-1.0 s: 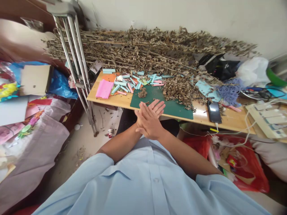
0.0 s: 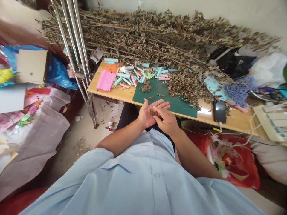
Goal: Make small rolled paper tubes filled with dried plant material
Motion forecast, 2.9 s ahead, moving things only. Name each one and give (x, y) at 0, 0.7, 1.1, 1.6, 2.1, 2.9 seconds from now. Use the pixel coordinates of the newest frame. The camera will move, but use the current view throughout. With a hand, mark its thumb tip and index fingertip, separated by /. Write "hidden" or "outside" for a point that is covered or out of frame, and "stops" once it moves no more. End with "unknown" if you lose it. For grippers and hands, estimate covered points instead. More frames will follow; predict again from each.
small rolled dried-leaf pellet: (154, 111) (166, 97) (165, 97) hidden hidden hidden
left hand: (146, 98)/(164, 99) (143, 102)/(155, 106) (139, 105)/(151, 108) (140, 101)/(146, 106) (150, 101)/(152, 96) (150, 98)/(151, 98)
right hand: (156, 116)/(152, 108) (167, 100)/(170, 89) (166, 97)/(167, 88) (155, 100)/(151, 94) (154, 99)/(151, 98) (153, 99)/(153, 99)

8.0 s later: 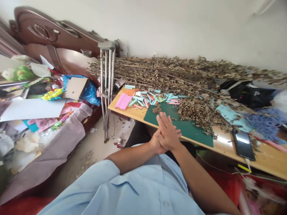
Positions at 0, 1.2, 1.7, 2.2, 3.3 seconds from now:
left hand: (164, 125)/(174, 123) (170, 106)/(169, 110) (162, 121)/(163, 117) (160, 120)/(161, 121) (166, 119)/(164, 119)
right hand: (156, 131)/(159, 115) (188, 124)/(185, 119) (186, 124)/(184, 121) (183, 123)/(181, 121) (166, 121)/(164, 118)

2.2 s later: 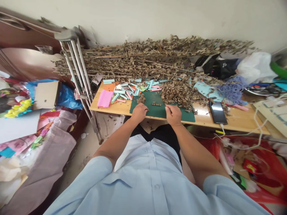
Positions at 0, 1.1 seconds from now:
right hand: (166, 108)/(165, 106) (151, 109)/(149, 108)

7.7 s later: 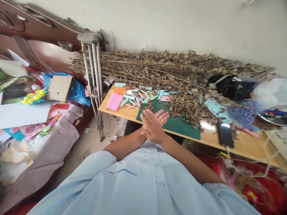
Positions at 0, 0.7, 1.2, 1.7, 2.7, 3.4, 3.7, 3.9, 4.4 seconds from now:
light blue rolled paper piece: hidden hidden hidden hidden (146, 92) (160, 108) (163, 109) (163, 110) (162, 112)
right hand: (142, 132)/(143, 114) (177, 119)/(176, 112) (177, 120)/(176, 114) (175, 120)/(173, 115) (175, 120)/(173, 116) (161, 113)/(163, 106) (163, 110)/(166, 104) (164, 109)/(166, 104) (163, 111)/(163, 108)

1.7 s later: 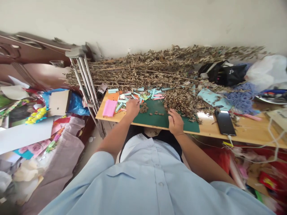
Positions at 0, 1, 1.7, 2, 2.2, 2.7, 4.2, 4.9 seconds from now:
light blue rolled paper piece: hidden (137, 94) (153, 107) (157, 108) (157, 109) (156, 111) hidden hidden
left hand: (140, 104)/(142, 103) (137, 98)/(140, 93) (150, 107)/(153, 102) (153, 108)/(157, 103) (153, 108)/(156, 103) (154, 109)/(154, 103) unknown
right hand: (170, 117)/(168, 112) (170, 117)/(168, 113) (155, 112)/(156, 105) (157, 109)/(159, 102) (157, 108)/(159, 102) (157, 110)/(157, 107) (169, 118)/(168, 118) (167, 120)/(168, 121)

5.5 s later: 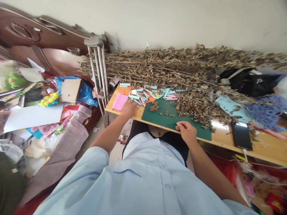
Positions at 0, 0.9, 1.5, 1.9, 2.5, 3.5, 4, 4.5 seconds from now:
left hand: (137, 105)/(137, 107) (135, 103)/(137, 102) (136, 98)/(139, 94) (138, 94)/(138, 92) (132, 91)/(134, 92) (136, 94)/(135, 96) (130, 92)/(129, 89) unknown

